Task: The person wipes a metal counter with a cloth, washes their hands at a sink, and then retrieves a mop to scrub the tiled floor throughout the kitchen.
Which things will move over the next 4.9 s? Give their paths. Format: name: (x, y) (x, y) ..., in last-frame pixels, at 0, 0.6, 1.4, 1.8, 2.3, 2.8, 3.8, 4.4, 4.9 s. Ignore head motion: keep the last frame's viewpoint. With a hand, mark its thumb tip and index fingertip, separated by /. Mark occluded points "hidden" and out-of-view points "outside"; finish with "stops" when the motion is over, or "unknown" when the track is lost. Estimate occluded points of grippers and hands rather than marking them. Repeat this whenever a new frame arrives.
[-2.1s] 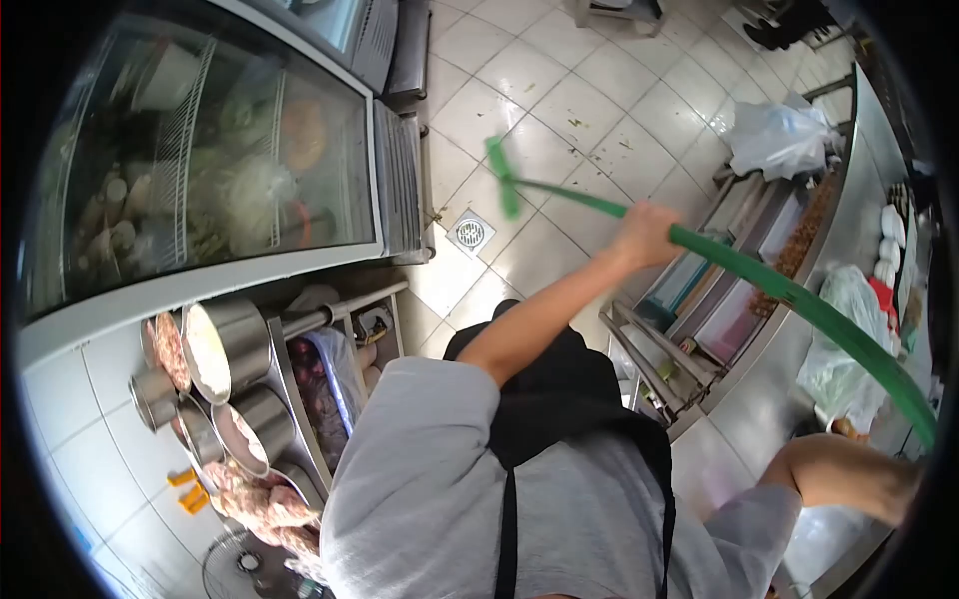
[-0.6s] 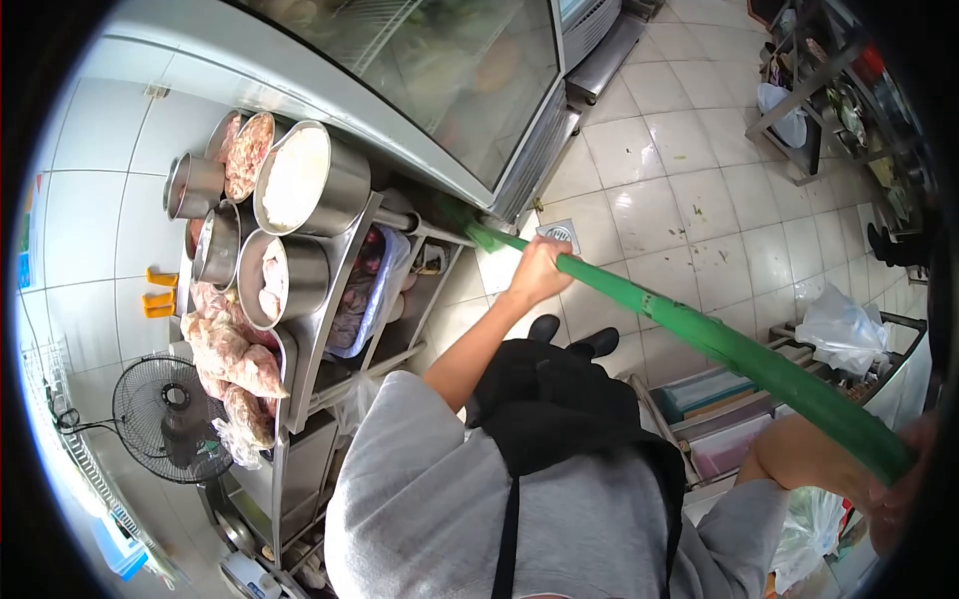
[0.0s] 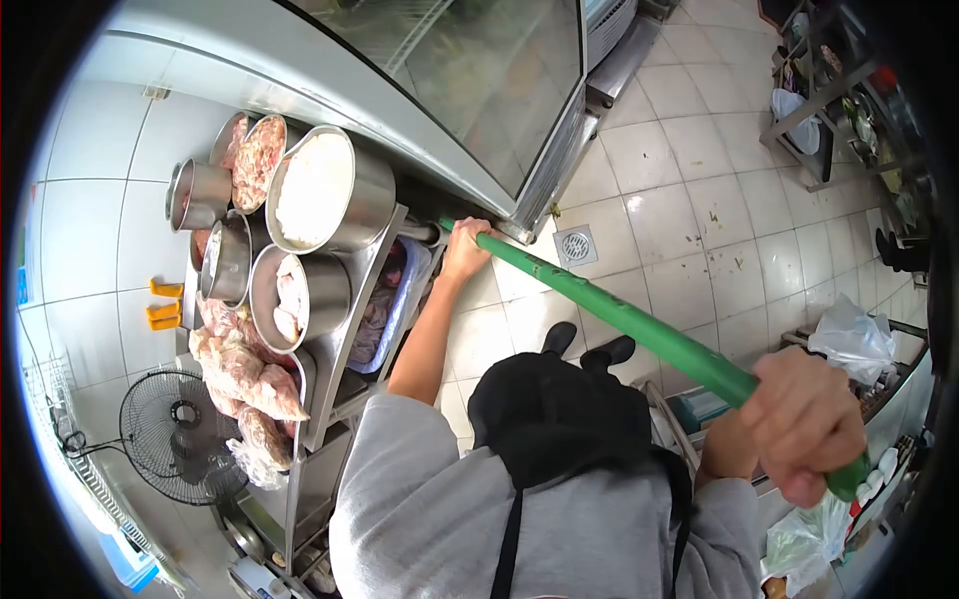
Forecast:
green long-handled broom: (517, 258) (581, 313) (799, 330) (814, 291) (854, 326) (886, 316) (843, 198) (839, 236) (859, 195)
left hand: (495, 232)/(484, 238) (592, 298)/(587, 300) (766, 334)/(759, 328) (768, 292)/(761, 285) (789, 329)/(783, 323) (856, 322)/(854, 316) (810, 218)/(803, 216) (802, 265)/(797, 264) (829, 222)/(826, 220)

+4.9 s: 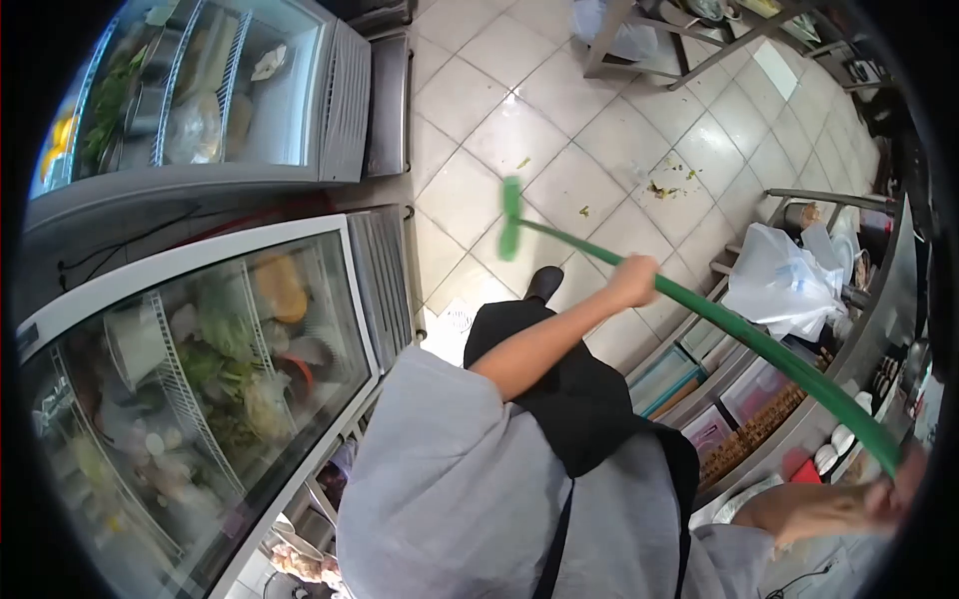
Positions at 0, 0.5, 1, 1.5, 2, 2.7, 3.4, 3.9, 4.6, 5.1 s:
green long-handled broom: (673, 291) (644, 232) (782, 254) (843, 264) (694, 246) (554, 81) outside outside outside (318, 47)
left hand: (655, 282)/(651, 280) (624, 229)/(616, 228) (737, 245)/(723, 238) (806, 247)/(805, 239) (639, 235)/(635, 234) (530, 113)/(522, 116) (547, 45)/(543, 46) outside outside (405, 83)/(394, 87)

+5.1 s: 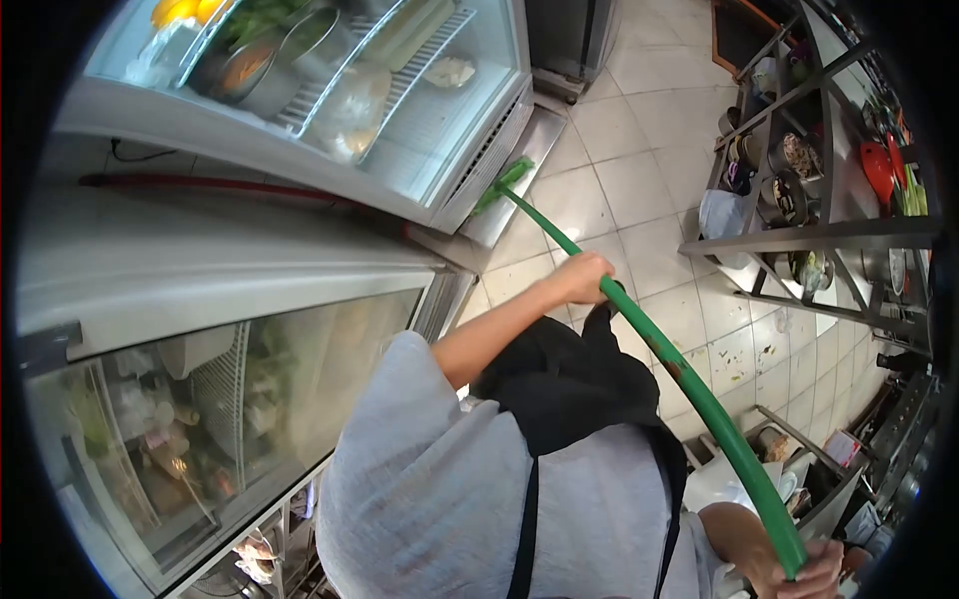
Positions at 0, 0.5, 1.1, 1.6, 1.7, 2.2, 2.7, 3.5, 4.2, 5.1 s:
green long-handled broom: (620, 299) (647, 391) (753, 310) (757, 168) (781, 168) (767, 69) (784, 21) outside hidden outside
left hand: (607, 292)/(598, 288) (661, 362)/(654, 355) (714, 314)/(708, 308) (709, 193)/(704, 191) (738, 196)/(733, 195) (736, 120)/(733, 119) (771, 62)/(764, 58) outside outside outside

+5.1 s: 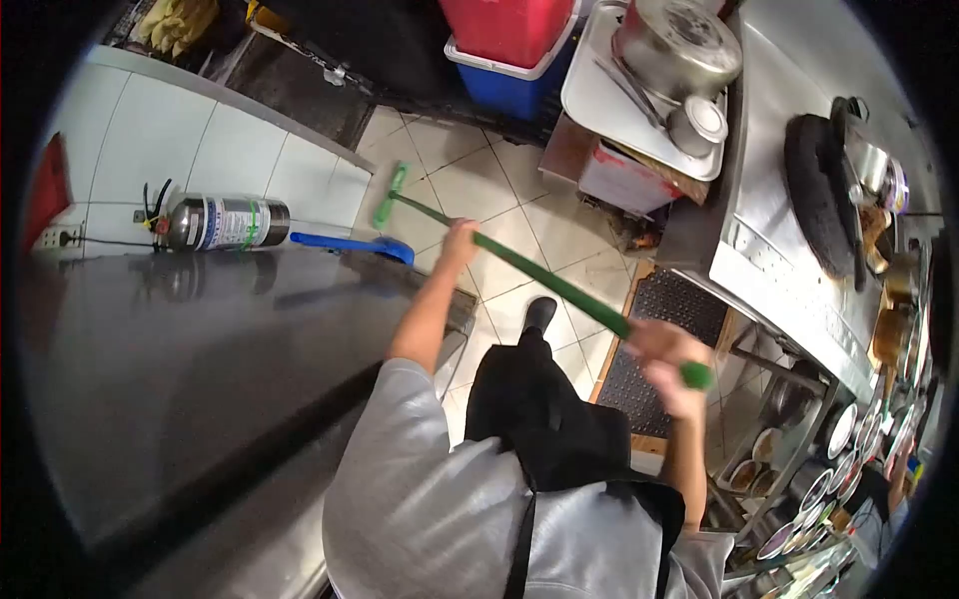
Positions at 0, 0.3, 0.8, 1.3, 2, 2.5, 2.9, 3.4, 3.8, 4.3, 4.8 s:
green long-handled broom: (501, 252) (590, 256) (481, 177) (616, 255) (662, 446) (603, 585) (595, 565) (533, 572) outside outside outside
left hand: (480, 239)/(479, 236) (579, 269)/(577, 267) (475, 196)/(478, 191) (589, 264)/(590, 261) (642, 421)/(644, 418) (598, 557)/(597, 553) (595, 527)/(595, 520) (544, 499)/(541, 499) (534, 596)/(535, 593) outside (486, 568)/(485, 566)
right hand: (642, 373)/(655, 377) (811, 378)/(816, 386) (676, 242)/(683, 248) (873, 438)/(861, 447) outside outside outside outside outside outside outside

